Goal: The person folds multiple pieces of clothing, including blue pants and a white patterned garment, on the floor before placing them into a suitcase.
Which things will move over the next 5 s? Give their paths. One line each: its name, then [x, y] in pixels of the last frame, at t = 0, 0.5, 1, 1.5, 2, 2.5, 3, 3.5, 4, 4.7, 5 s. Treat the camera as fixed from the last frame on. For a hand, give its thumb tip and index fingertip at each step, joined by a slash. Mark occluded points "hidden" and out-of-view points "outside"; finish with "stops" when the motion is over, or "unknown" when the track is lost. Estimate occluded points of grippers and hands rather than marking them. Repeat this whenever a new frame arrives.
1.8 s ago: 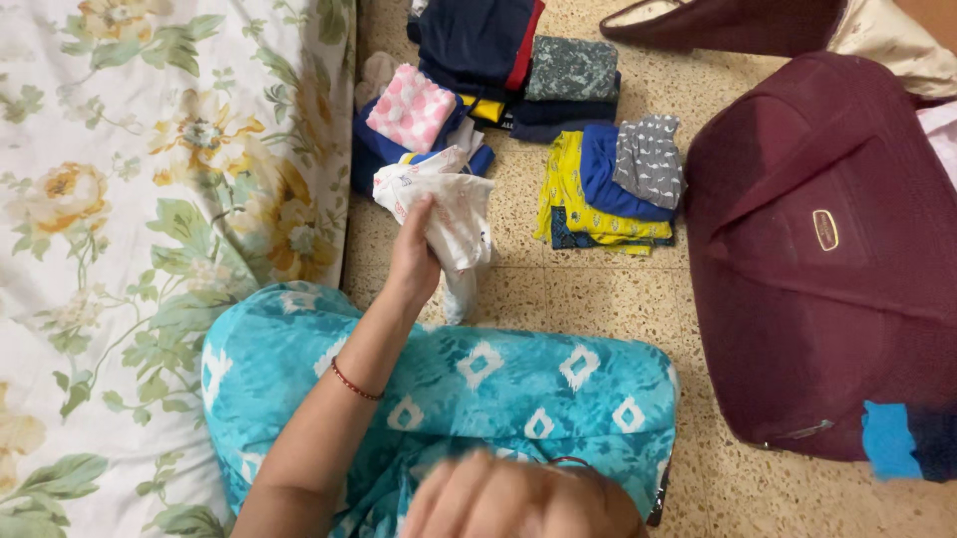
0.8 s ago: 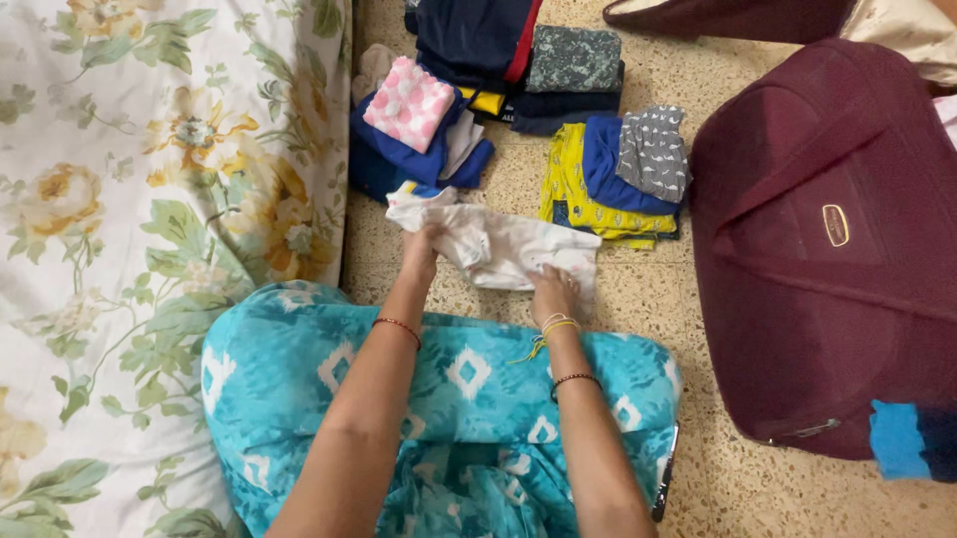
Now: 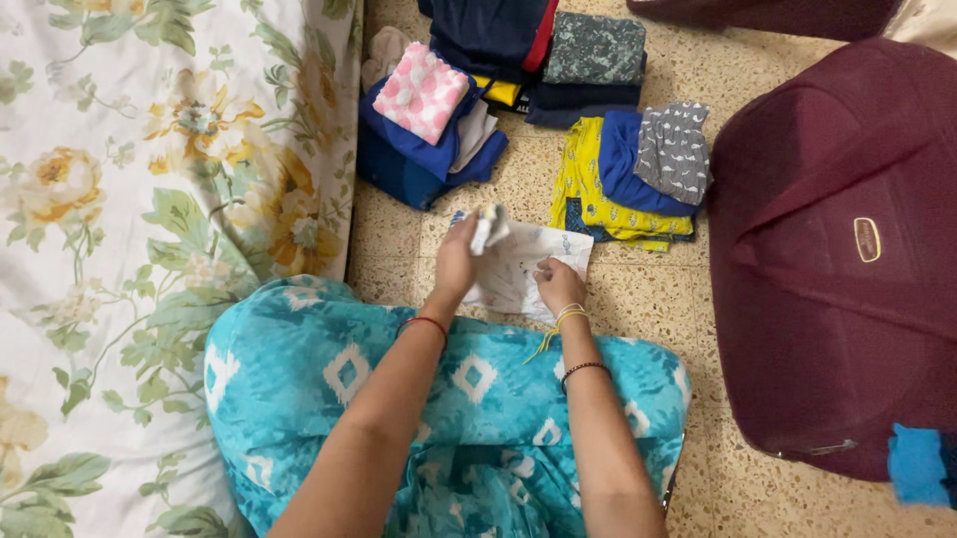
left hand: [485, 253]/[474, 216] [510, 263]/[503, 228] [512, 267]/[508, 253] [472, 252]/[452, 228] [458, 241]/[443, 232] [512, 264]/[510, 239] [534, 290]/[537, 248] [526, 287]/[527, 256] [534, 303]/[527, 260] [494, 274]/[476, 237] [513, 282]/[513, 248]
right hand: [535, 274]/[540, 267] [535, 275]/[540, 267] [525, 268]/[524, 257] [495, 301]/[506, 259] [507, 279]/[510, 265] [535, 261]/[539, 264] [539, 274]/[551, 267] [522, 264]/[527, 241] [513, 263]/[532, 236] [521, 282]/[531, 251] [513, 271]/[519, 244]

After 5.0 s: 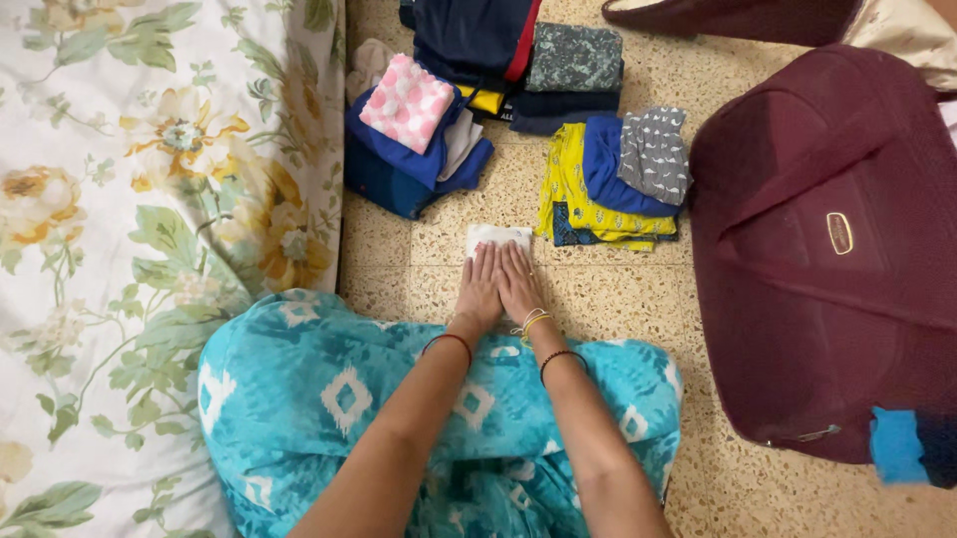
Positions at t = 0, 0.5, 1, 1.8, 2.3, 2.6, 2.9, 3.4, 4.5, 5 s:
left hand: [499, 282]/[498, 248] [500, 267]/[497, 235] [492, 264]/[462, 236] [503, 282]/[497, 247] [506, 282]/[490, 238] [506, 278]/[477, 236] [503, 284]/[484, 241] [507, 292]/[496, 250] [502, 309]/[466, 257] [487, 299]/[472, 253]
right hand: [499, 271]/[504, 245] [499, 259]/[504, 234] [503, 262]/[527, 236] [491, 272]/[501, 244] [497, 259]/[505, 234] [499, 260]/[513, 233] [502, 262]/[518, 235] [494, 268]/[505, 240] [492, 275]/[516, 242] [499, 317]/[509, 250]

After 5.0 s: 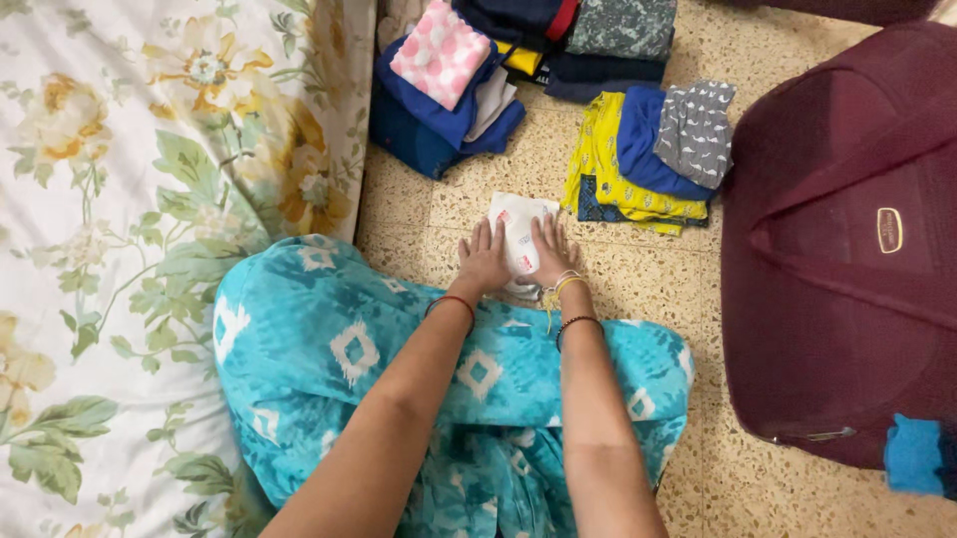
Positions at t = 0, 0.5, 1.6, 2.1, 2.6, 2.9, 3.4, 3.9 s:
white patterned garment: [519, 242] [509, 220] [509, 220] [512, 215] [510, 250] [518, 230] [523, 215] [822, 70]
left hand: [507, 265]/[498, 218] [498, 255]/[493, 202] [513, 239]/[509, 225] [504, 227]/[501, 227] [530, 228]/[527, 209] [503, 215]/[493, 206] [493, 208]/[492, 205] [540, 319]/[536, 255]
right hand: [517, 285]/[535, 219] [548, 252]/[559, 213] [557, 250]/[544, 228] [503, 264]/[516, 213] [531, 239]/[522, 234] [527, 238]/[528, 214] [521, 238]/[528, 223] [749, 140]/[805, 105]

